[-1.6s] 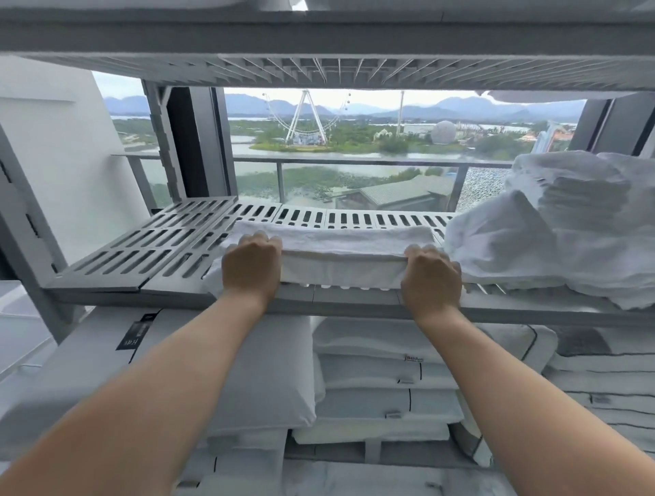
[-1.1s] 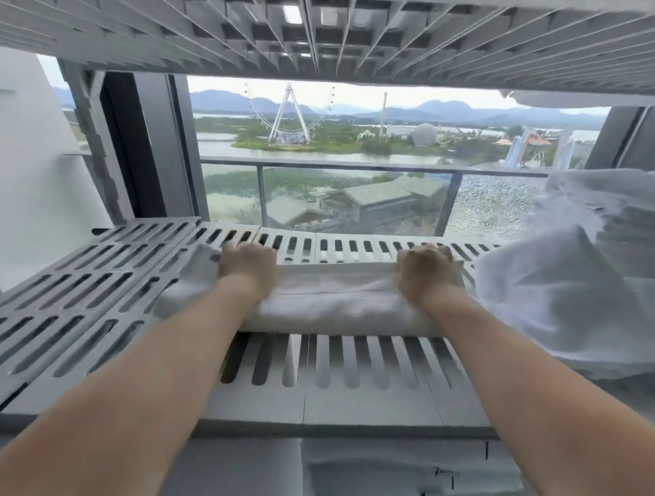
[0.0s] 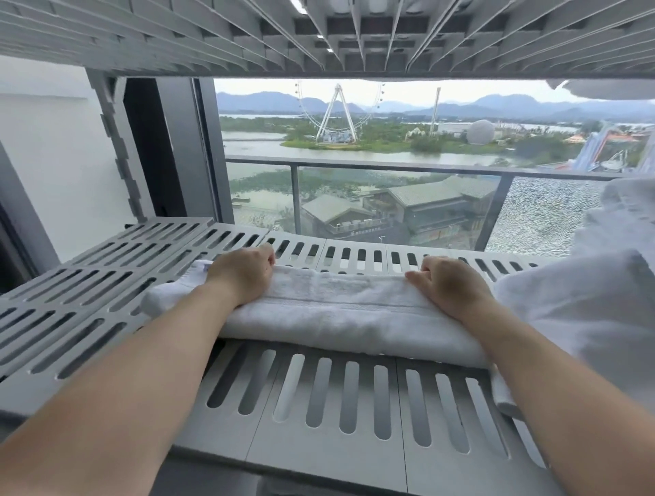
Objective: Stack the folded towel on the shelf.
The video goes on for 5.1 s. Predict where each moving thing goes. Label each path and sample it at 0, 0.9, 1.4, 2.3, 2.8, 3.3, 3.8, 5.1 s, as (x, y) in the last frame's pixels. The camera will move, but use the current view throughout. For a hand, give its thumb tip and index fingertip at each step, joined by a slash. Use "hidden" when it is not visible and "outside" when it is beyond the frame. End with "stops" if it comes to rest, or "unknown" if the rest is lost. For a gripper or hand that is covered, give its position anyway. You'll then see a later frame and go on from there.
white hand towel: (333, 312) (320, 311) (318, 311) (245, 296) (261, 289) (244, 284) (250, 291) (502, 233)
left hand: (261, 259)/(267, 267) (381, 299)/(367, 278) (319, 285)/(303, 303) (175, 233)/(211, 259) (180, 229)/(203, 252) (205, 260)/(209, 243) (245, 263)/(240, 265) (459, 236)/(467, 180)
right hand: (410, 272)/(427, 281) (424, 273)/(444, 288) (410, 249)/(400, 262) (217, 259)/(209, 260) (185, 281)/(176, 280) (183, 297)/(185, 299) (198, 318)/(210, 337) (571, 274)/(580, 212)

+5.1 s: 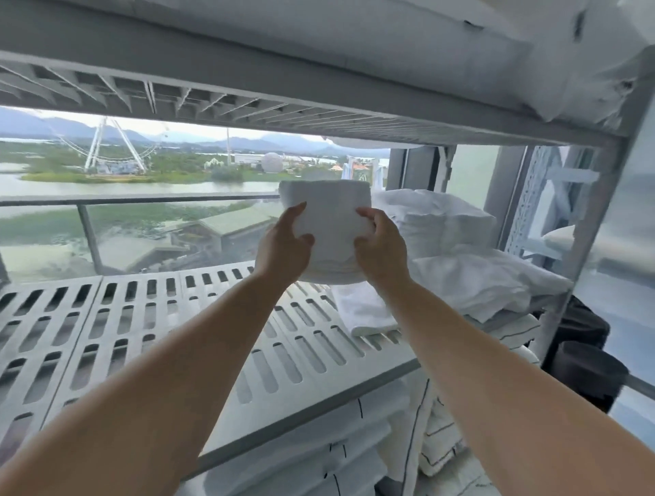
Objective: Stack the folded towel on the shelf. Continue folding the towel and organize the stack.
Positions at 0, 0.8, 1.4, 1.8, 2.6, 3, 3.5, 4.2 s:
white hand towel: (327, 230) (379, 184) (388, 195) (390, 195) (386, 187) stops
white hand towel: (363, 305) (363, 305) (363, 305) (363, 305) (351, 301) (353, 303) (299, 300) (217, 288)
left hand: (307, 236)/(302, 201) (396, 188)/(388, 160) (404, 197)/(392, 193) (402, 179)/(396, 177) (356, 225)/(349, 241) (396, 258)/(373, 265) (279, 282)/(287, 275) (191, 270)/(184, 261)
right hand: (364, 243)/(359, 211) (430, 193)/(426, 168) (430, 199)/(422, 195) (435, 193)/(427, 185) (391, 254)/(388, 250) (384, 264)/(376, 262) (309, 252)/(308, 252) (262, 257)/(259, 248)

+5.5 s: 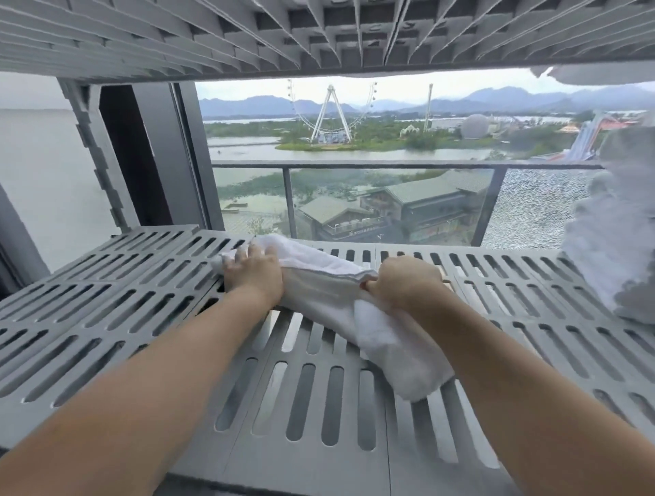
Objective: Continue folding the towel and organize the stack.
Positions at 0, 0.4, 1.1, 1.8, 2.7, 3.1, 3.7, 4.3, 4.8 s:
white hand towel: (343, 302) (298, 377) (309, 322) (335, 303) (310, 383) (310, 371) (345, 357) (341, 374) (338, 370)
left hand: (265, 273)/(267, 254) (241, 298)/(237, 308) (322, 278)/(341, 277) (289, 269)/(276, 273) (136, 470)/(172, 446) (130, 339)/(147, 354) (219, 243)/(225, 252) (219, 278)/(220, 285) (207, 309)/(223, 313)
right hand: (366, 277)/(387, 285) (287, 343)/(324, 378) (339, 309)/(343, 321) (384, 266)/(395, 259) outside (464, 373)/(445, 349) (451, 237)/(447, 239) (474, 286)/(467, 283) (485, 331)/(467, 328)

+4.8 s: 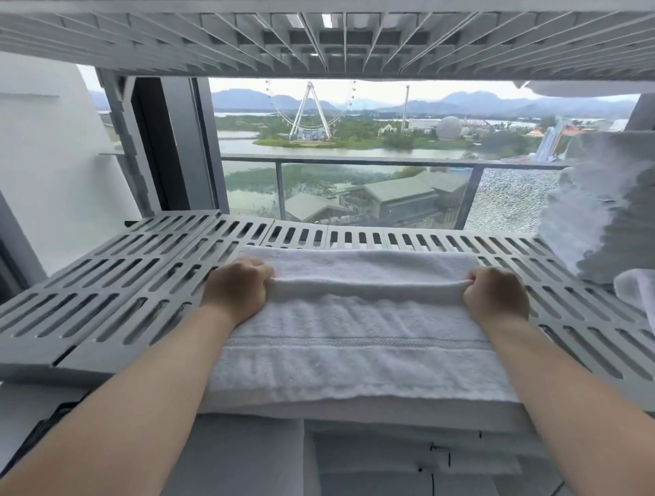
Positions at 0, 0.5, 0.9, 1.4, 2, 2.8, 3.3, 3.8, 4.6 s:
white hand towel: (363, 327) (363, 331) (365, 329) (362, 334) (365, 326) (369, 333) (375, 350) (385, 316) (358, 285)
left hand: (259, 274)/(270, 279) (248, 277)/(259, 286) (302, 242)/(308, 259) (358, 269)/(347, 249) (355, 297)/(352, 288) (311, 301)/(308, 298) (326, 411)/(342, 381) (271, 301)/(286, 308) (287, 236)/(298, 242)
right hand: (484, 289)/(470, 288) (491, 286)/(476, 283) (401, 253)/(391, 254) (405, 263)/(425, 255) (418, 297)/(412, 280) (429, 322)/(426, 316) (465, 413)/(449, 381) (500, 330)/(485, 314) (436, 253)/(427, 250)

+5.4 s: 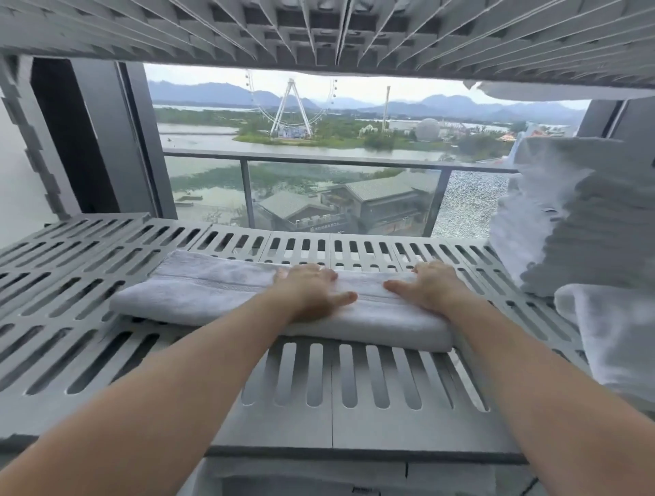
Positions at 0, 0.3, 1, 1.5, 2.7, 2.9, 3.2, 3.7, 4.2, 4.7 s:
white hand towel: (292, 302) (298, 304) (286, 297) (210, 288) (214, 286) (215, 285) (244, 302) (330, 326) outside outside
left hand: (353, 296)/(335, 278) (357, 300)/(337, 269) (292, 292)/(281, 282) (189, 244)/(204, 259) (208, 236)/(214, 243) (217, 259)/(212, 263) (214, 279)/(215, 267) (292, 311)/(307, 283) (643, 311)/outside outside
right hand: (384, 283)/(416, 277) (402, 271)/(423, 284) (345, 222)/(372, 199) (206, 243)/(214, 244) (144, 289)/(146, 283) (138, 302)/(151, 311) (260, 301)/(286, 292) (358, 354)/(382, 320) outside outside

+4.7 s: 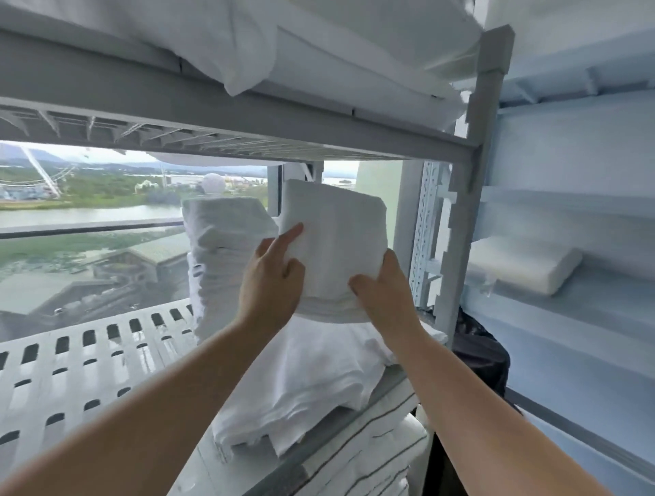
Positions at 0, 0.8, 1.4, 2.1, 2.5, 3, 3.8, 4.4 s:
white hand towel: (333, 251) (338, 206) (291, 195) (252, 195) (244, 199) (240, 193) (241, 204) (267, 202)
left hand: (290, 262)/(300, 224) (307, 210)/(306, 183) (254, 187)/(258, 171) (214, 193)/(217, 178) (205, 196)/(213, 199) (211, 178)/(205, 186) (220, 192)/(216, 197) (173, 241)/(193, 246)
right hand: (354, 282)/(364, 260) (350, 224)/(350, 212) (304, 200)/(305, 193) (268, 206)/(267, 198) (258, 207)/(260, 200) (260, 188)/(252, 171) (256, 188)/(253, 186) (263, 253)/(274, 265)

